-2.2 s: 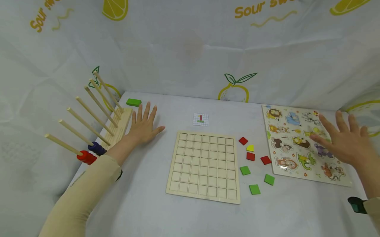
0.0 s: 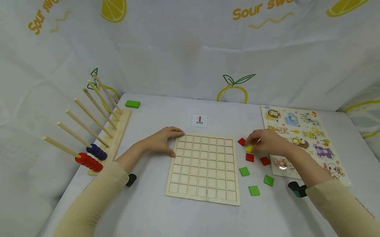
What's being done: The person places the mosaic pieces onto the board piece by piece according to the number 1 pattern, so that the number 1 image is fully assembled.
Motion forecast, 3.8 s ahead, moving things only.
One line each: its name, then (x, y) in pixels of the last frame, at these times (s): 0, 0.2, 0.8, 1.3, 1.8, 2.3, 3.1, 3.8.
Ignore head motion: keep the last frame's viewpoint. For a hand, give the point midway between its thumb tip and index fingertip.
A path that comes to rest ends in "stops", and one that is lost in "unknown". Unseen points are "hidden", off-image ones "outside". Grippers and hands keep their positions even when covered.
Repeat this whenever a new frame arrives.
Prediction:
yellow square tile: (249, 149) (249, 149) (249, 149) (250, 149) (247, 147) (239, 141) (215, 137) (201, 139)
right hand: (254, 148) (255, 150) (254, 151) (254, 151) (252, 149) (242, 143) (219, 139) (205, 139)

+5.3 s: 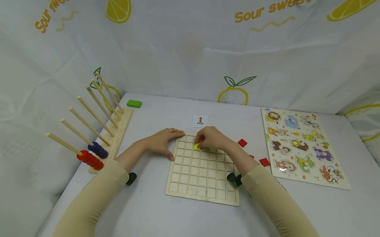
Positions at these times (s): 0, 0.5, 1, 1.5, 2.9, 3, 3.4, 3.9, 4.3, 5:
right hand: (201, 147) (200, 147) (200, 147) (213, 137) (248, 141) (248, 142) (248, 144) (248, 144) (248, 142) (246, 137)

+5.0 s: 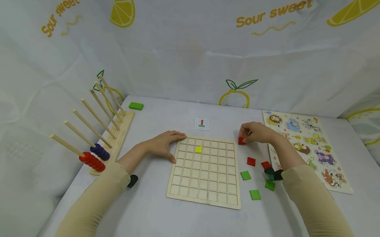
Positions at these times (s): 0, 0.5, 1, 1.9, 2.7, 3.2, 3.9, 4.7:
red square tile: (242, 141) (237, 137) (228, 139) (212, 142) (206, 150) stops
right hand: (247, 140) (241, 136) (231, 138) (216, 141) (210, 148) stops

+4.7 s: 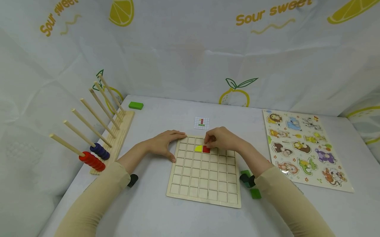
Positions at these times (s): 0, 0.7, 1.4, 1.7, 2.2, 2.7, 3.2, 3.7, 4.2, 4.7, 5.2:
red square tile: (251, 160) (251, 160) (251, 160) (251, 160) (251, 160) (251, 160) (249, 158) (248, 153) (237, 142) (219, 144) (207, 150)
right hand: (211, 147) (225, 140) (247, 141) (252, 144) (256, 154) (256, 160) (255, 160) (251, 152) (241, 143) (222, 143) (212, 148)

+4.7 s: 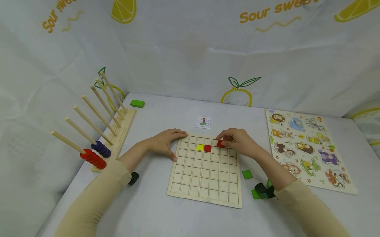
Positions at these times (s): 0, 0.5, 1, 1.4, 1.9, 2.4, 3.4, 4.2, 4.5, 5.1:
red square tile: (221, 144) (209, 149) (208, 154) stops
right hand: (224, 142) (213, 147) (212, 152) (211, 155) (212, 156) (212, 156) (227, 145) (258, 150) (266, 158) (269, 167)

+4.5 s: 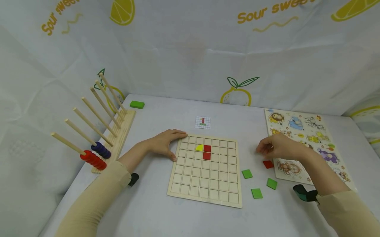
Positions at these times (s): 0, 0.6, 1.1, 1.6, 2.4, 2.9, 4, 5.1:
red square tile: (268, 164) (267, 164) (266, 162) (261, 158) (239, 153) (224, 155) (207, 157) (206, 165)
right hand: (265, 158) (268, 166) (269, 165) (264, 160) (244, 153) (228, 156) (211, 157) (210, 165)

